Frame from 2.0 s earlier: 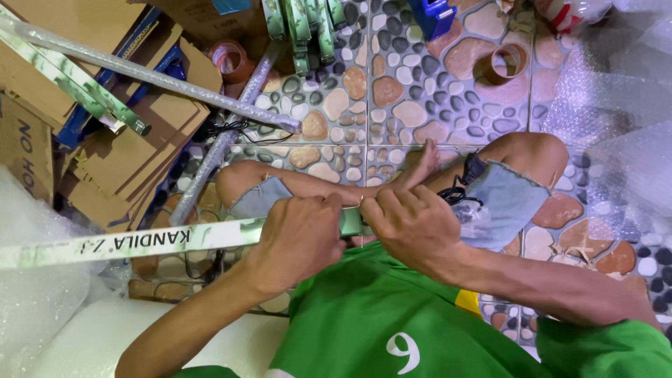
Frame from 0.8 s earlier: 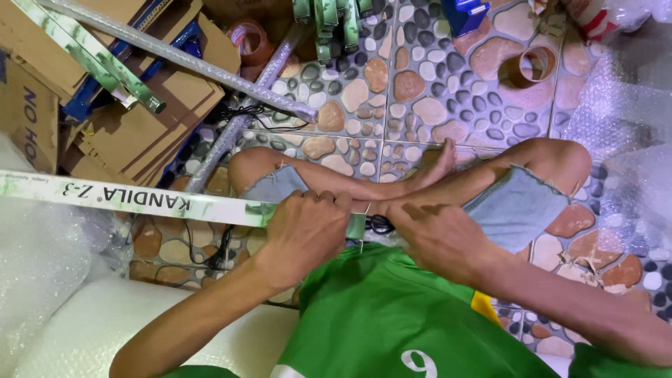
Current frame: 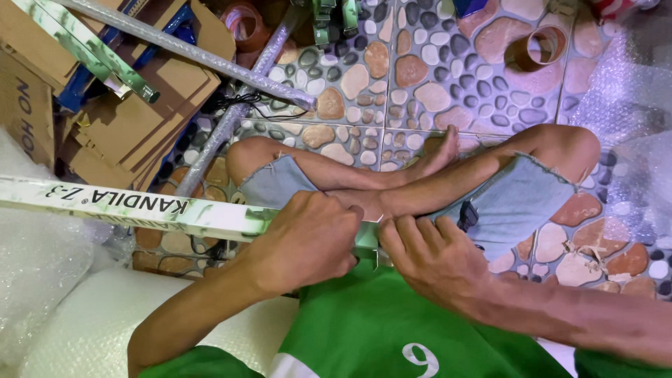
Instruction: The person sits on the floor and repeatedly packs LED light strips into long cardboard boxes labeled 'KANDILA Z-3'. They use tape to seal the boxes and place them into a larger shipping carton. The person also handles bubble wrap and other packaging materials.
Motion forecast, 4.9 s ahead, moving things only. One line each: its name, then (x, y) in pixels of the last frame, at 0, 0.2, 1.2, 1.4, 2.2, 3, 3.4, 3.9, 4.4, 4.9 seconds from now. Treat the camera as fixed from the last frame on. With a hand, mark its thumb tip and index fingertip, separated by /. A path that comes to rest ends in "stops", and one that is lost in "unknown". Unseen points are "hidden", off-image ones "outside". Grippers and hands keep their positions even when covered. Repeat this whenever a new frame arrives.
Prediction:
long green and white KANDILA box: (158, 209) (171, 222) (199, 211) (209, 208) (246, 223) (251, 199) (251, 215) (255, 200) (265, 190) (264, 183)
left hand: (345, 258)/(342, 235) (346, 252)/(346, 236) (342, 241)/(359, 227) (357, 256)/(362, 229) (386, 292)/(377, 278) (385, 246)/(390, 215) (374, 282)/(367, 275) (416, 259)/(414, 196) (408, 205)/(411, 188) (391, 188)/(404, 165)
right hand: (393, 238)/(397, 236) (399, 230)/(399, 248) (406, 279)/(396, 230) (421, 282)/(401, 242) (377, 255)/(375, 260) (432, 274)/(424, 256) (396, 253)/(391, 258) (410, 236)/(408, 179) (416, 207)/(418, 193) (399, 199)/(409, 187)

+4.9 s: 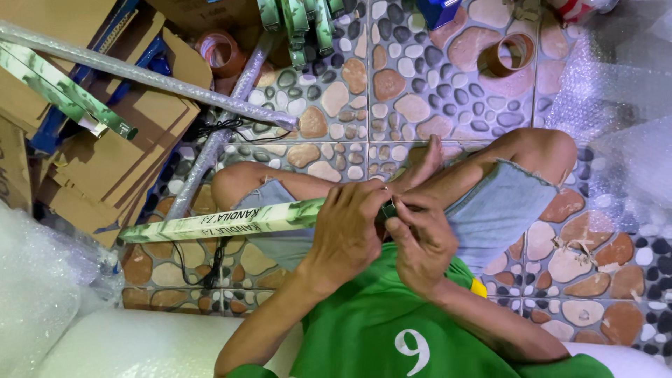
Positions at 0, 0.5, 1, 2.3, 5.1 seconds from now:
long green and white KANDILA box: (252, 220) (246, 221) (266, 223) hidden hidden
long green and white KANDILA box: (48, 73) (48, 73) (48, 73) outside (104, 170)
bubble-wrapped LED light with black cord: (145, 77) (145, 77) (145, 77) (113, 67) (416, 160)
left hand: (380, 214)/(391, 193) (386, 216)/(382, 197) (321, 233)/(329, 209) (100, 116)/(102, 102) (245, 105)/(195, 54)
right hand: (389, 223)/(398, 210) (379, 221)/(385, 208) (419, 223)/(412, 200) (250, 129)/(251, 104) (581, 244)/(568, 245)

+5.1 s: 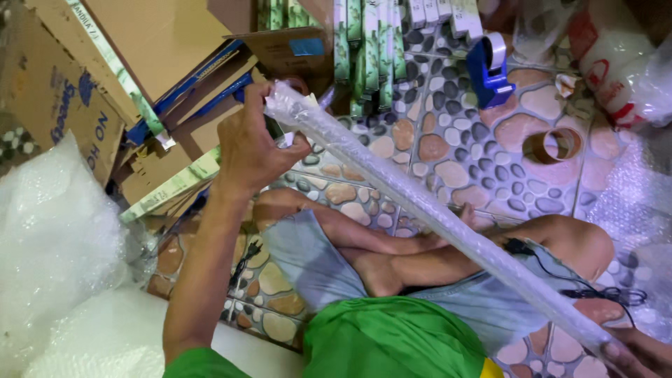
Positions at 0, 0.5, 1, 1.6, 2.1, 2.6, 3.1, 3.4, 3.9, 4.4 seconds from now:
long green and white KANDILA box: (200, 171) (154, 181) (202, 220) (176, 223) (137, 237) (181, 242) (197, 250) (207, 183) (210, 241) (239, 201)
bubble-wrapped LED light with black cord: (441, 218) (473, 265) (452, 255) (425, 242) (314, 205) (353, 242) (405, 271) (431, 288) (437, 303) (425, 305)
left hand: (305, 141)/(278, 97) (302, 193)/(292, 185) (369, 265)/(380, 257) (369, 259)/(355, 233) (285, 222)/(273, 209) (331, 252)/(328, 237) (391, 287)/(386, 262) (400, 278)/(413, 265) (382, 297)/(384, 298) (405, 276)/(402, 285)
right hand: (598, 343)/(585, 340) outside/(627, 243) unknown

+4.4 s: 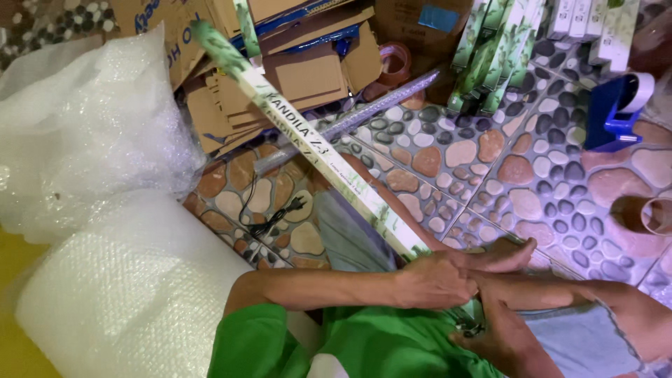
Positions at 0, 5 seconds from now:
long green and white KANDILA box: (315, 152) (280, 194)
bubble-wrapped LED light with black cord: (469, 323) (497, 321)
left hand: (458, 288)/(453, 296) (412, 295)/(413, 256)
right hand: (455, 339)/(472, 272) (521, 331)/(493, 299)

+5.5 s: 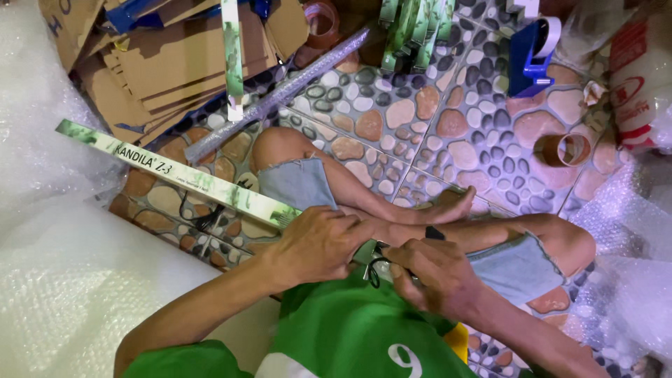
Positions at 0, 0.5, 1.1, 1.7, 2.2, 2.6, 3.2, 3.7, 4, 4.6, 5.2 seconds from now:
long green and white KANDILA box: (200, 182) (220, 202) (242, 203) (247, 217) (257, 200) (270, 199) (253, 207) (254, 217) (254, 218) (290, 196) (333, 188)
bubble-wrapped LED light with black cord: (375, 268) (387, 276) (397, 272) (412, 259) (423, 250) (435, 252) (429, 279) hidden hidden hidden hidden
left hand: (349, 264)/(374, 235) (371, 288)/(384, 254) (369, 281)/(391, 250) (373, 313)/(408, 277) (384, 284)/(406, 245) (384, 262)/(406, 235) (386, 277)/(401, 246) (386, 311)/(401, 285) (387, 313)/(388, 298) (427, 296)/(448, 240) (456, 236)/(463, 220)
right hand: (397, 272)/(390, 262) (397, 273)/(397, 269) (426, 282)/(410, 276) (397, 294)/(391, 288) (405, 275)/(404, 246) (446, 291)/(450, 272) (453, 300)/(453, 287) (408, 307)/(406, 307) (415, 302)/(414, 297) (451, 277)/(452, 218) (443, 233)/(453, 228)

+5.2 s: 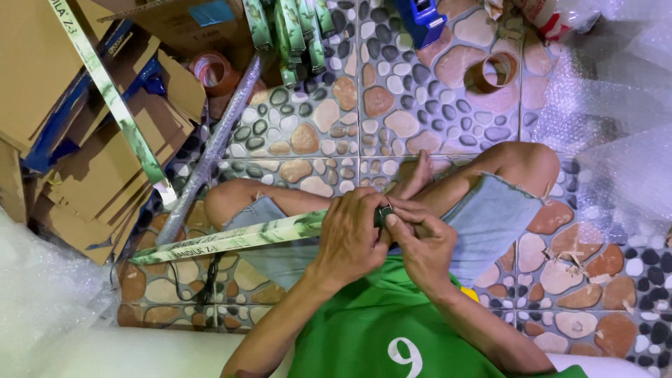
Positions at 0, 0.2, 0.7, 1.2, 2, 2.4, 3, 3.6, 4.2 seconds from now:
long green and white KANDILA box: (257, 234) (250, 238) (248, 234) (187, 197) hidden hidden hidden hidden hidden
long green and white KANDILA box: (107, 92) (107, 92) (107, 92) (107, 92) (81, 82) (39, 108) outside (167, 202) (156, 216)
bubble-wrapped LED light with black cord: (215, 147) (215, 147) (215, 147) (215, 147) (215, 147) (215, 146) (385, 169) (482, 141) (414, 185)
left hand: (390, 224)/(387, 208) (379, 227)/(382, 206) (385, 223)/(391, 204) (356, 246)/(356, 204) (154, 170)/(143, 144) (85, 266)/(116, 248) outside (278, 160)/(292, 147) (293, 188)/(266, 150)
right hand: (385, 222)/(392, 213) (384, 228)/(389, 220) (389, 220)/(394, 214) (404, 234)/(406, 208) (244, 97)/(246, 104) (214, 131)/(224, 138) (377, 89)/(390, 65) (520, 216)/(504, 185) (465, 232)/(459, 190)

